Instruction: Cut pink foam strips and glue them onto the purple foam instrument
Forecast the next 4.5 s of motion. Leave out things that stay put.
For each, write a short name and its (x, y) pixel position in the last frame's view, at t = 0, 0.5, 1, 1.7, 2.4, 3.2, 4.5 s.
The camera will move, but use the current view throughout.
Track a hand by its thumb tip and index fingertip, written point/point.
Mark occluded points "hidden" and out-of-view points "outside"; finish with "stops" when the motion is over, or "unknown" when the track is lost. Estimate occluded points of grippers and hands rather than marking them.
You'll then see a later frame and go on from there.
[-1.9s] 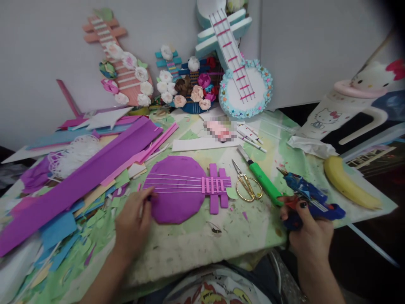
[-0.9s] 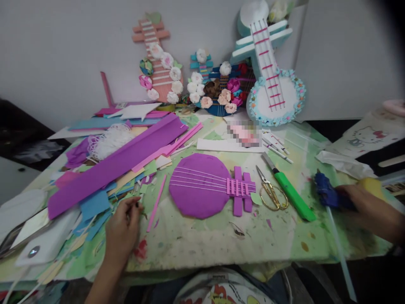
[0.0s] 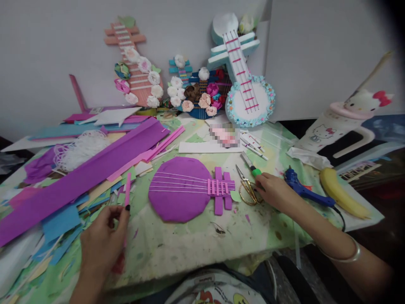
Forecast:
gold-handled scissors: (246, 186) (246, 184) (255, 185) (254, 212) (230, 217) (227, 211) (228, 213)
long pink foam strip: (127, 194) (179, 193) (201, 187) (202, 190) stops
left hand: (127, 210)/(125, 212) (178, 213)/(177, 215) (194, 201)/(192, 204) (197, 207)/(197, 196) (198, 206)/(200, 198) (197, 206)/(199, 199) (195, 207)/(197, 201)
right hand: (258, 187)/(258, 188) (253, 191)/(250, 183) (256, 189)/(256, 181) (247, 215)/(247, 209) (222, 220)/(230, 225) (222, 217)/(231, 223) (222, 228)/(231, 229)

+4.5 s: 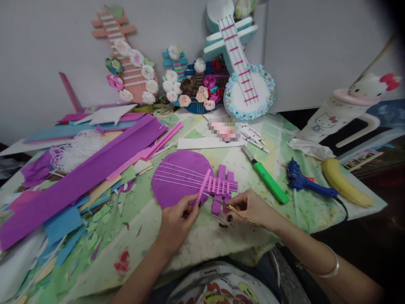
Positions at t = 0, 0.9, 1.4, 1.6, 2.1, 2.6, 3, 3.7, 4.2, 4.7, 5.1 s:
blue hot glue gun: (304, 181) (304, 181) (304, 181) (304, 181) (304, 181) (304, 181) (304, 181) (300, 177) (302, 180) (355, 177) (241, 173)
gold-handled scissors: (230, 208) (227, 206) (226, 208) (227, 206) (246, 197) (277, 167) (273, 156) (266, 156) stops
long pink foam strip: (203, 187) (208, 191) (203, 201) (196, 199) (190, 189) (130, 197) (139, 194) (156, 196) stops
short pink foam piece: hidden hidden (206, 182) (206, 182) (206, 182) (206, 182) (206, 182) (206, 183) (206, 182) (207, 185) (209, 191)
left hand: (197, 203)/(199, 198) (202, 205)/(205, 200) (199, 206)/(204, 198) (195, 202)/(197, 195) (190, 193)/(189, 178) (133, 199)/(131, 188) (144, 196)/(138, 187) (208, 196)/(207, 172) (208, 192)/(209, 174) (210, 205)/(207, 169) (212, 212)/(209, 175)
right hand: (225, 223)/(234, 223) (221, 217)/(228, 222) (220, 219)/(226, 223) (220, 216)/(232, 221) (236, 200)/(237, 202) (281, 174)/(276, 166) (278, 166)/(271, 159) (303, 184)/(310, 180) (305, 187)/(305, 181) (314, 179)/(319, 183) (211, 189)/(213, 179)

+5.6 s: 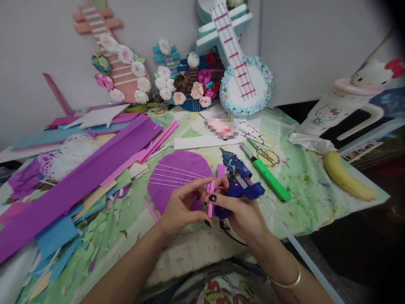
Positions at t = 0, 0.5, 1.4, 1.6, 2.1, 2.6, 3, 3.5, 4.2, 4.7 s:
blue hot glue gun: (239, 178) (239, 178) (242, 202) (243, 207) (244, 208) (243, 208) (243, 208) (242, 218) (243, 230) (243, 225)
short pink foam piece: (211, 198) (213, 202) (199, 191) (199, 191) (200, 191) (201, 192) (202, 190) (199, 186) (196, 184) (198, 187)
left hand: (212, 223)/(211, 180) (210, 224)/(211, 184) (203, 213)/(199, 173) (203, 214)/(200, 172) (204, 212)/(200, 172) (205, 211)/(202, 172) (205, 210)/(201, 172) (203, 206)/(198, 170) (200, 202)/(194, 169) (203, 207)/(197, 171)

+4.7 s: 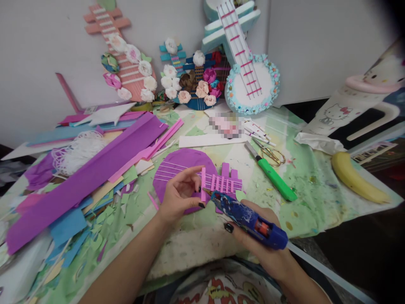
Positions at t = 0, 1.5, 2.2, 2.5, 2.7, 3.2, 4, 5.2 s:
blue hot glue gun: (248, 220) (248, 217) (274, 201) (306, 193) (310, 193) stops
short pink foam piece: (203, 184) (205, 190) (207, 196) (200, 180) (204, 181) stops
left hand: (208, 204)/(202, 168) (207, 214)/(207, 173) (204, 218)/(210, 177) (199, 191)/(203, 168) (202, 189)/(210, 170) (203, 189)/(211, 173) (202, 188)/(210, 179) (205, 184)/(206, 184)
right hand: (230, 224)/(239, 231) (234, 232)/(231, 224) (259, 206)/(257, 217) (290, 197)/(286, 208) (296, 195)/(291, 204) stops

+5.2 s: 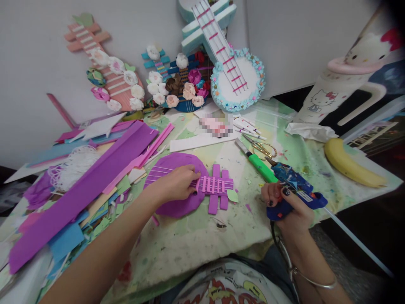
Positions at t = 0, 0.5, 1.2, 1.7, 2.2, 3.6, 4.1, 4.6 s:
blue hot glue gun: (296, 187) (297, 188) (297, 188) (296, 188) (296, 188) (303, 159) (290, 156) (295, 157)
left hand: (194, 187)/(196, 186) (195, 184)/(196, 186) (193, 187)/(198, 181) (194, 195)/(203, 186) (195, 189)/(203, 182) (130, 228)/(129, 223) (138, 224)/(137, 226) (144, 226)/(139, 237)
right hand: (282, 192)/(278, 200) (283, 193)/(278, 200) (283, 193)/(278, 200) (282, 193)/(277, 200) (282, 193)/(277, 200) (309, 169)/(308, 161) (297, 159)/(289, 151) (254, 163)/(254, 156)

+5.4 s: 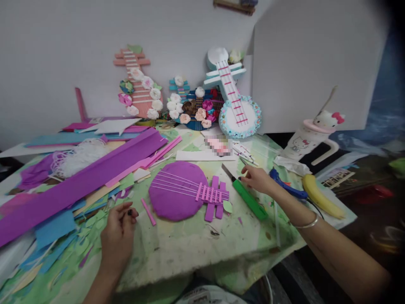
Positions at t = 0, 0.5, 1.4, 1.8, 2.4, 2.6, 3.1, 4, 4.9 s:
gold-handled scissors: (246, 166) (250, 168) (259, 159) (239, 171) (202, 193) (198, 195) (197, 193) (214, 183) (217, 210)
long pink foam strip: (149, 212) (146, 208) (192, 186) (193, 191) (192, 192) (192, 191) (189, 198) (194, 192) (192, 192)
left hand: (130, 214)/(130, 205) (153, 214)/(143, 223) (188, 198)/(190, 195) (190, 202)/(190, 199) (189, 203)/(189, 203) (188, 204)/(189, 205) (182, 210)/(184, 212) (188, 206)/(191, 203) (189, 204)/(191, 200)
right hand: (243, 178)/(243, 174) (256, 176)/(255, 173) (263, 173)/(261, 160) unknown

